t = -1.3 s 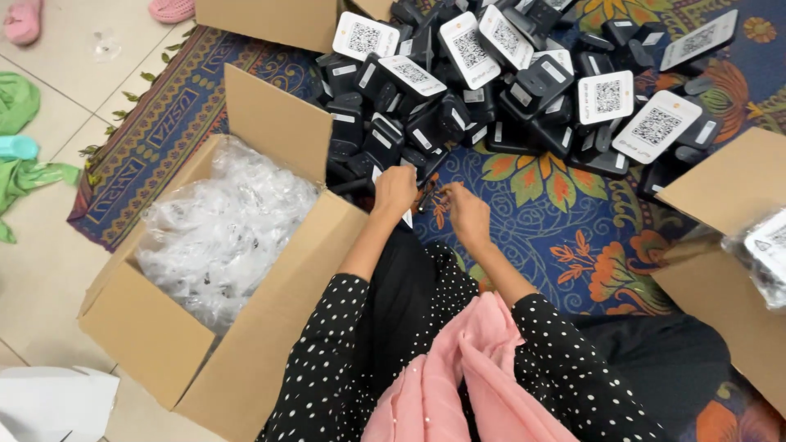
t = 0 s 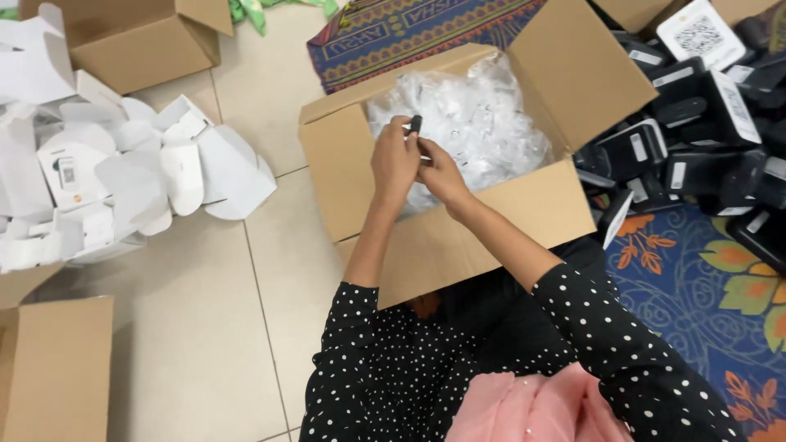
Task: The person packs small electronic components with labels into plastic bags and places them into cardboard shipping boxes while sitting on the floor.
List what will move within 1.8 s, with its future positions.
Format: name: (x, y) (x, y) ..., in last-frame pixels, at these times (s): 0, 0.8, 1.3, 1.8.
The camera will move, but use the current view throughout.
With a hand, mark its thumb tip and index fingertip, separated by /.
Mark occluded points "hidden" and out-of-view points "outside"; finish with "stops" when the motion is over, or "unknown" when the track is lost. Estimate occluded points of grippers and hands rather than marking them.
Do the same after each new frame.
coiled black cable: (415, 133) (255, 221) stops
cardboard box of clear plastic bags: (454, 162) (442, 148) (442, 147) (440, 163)
left hand: (414, 134)/(406, 121) (411, 170)/(395, 149) (447, 178)/(439, 173) (447, 215)/(443, 208)
right hand: (411, 161)/(408, 137) (435, 230)/(430, 208) (465, 221)/(454, 205) (477, 226)/(465, 213)

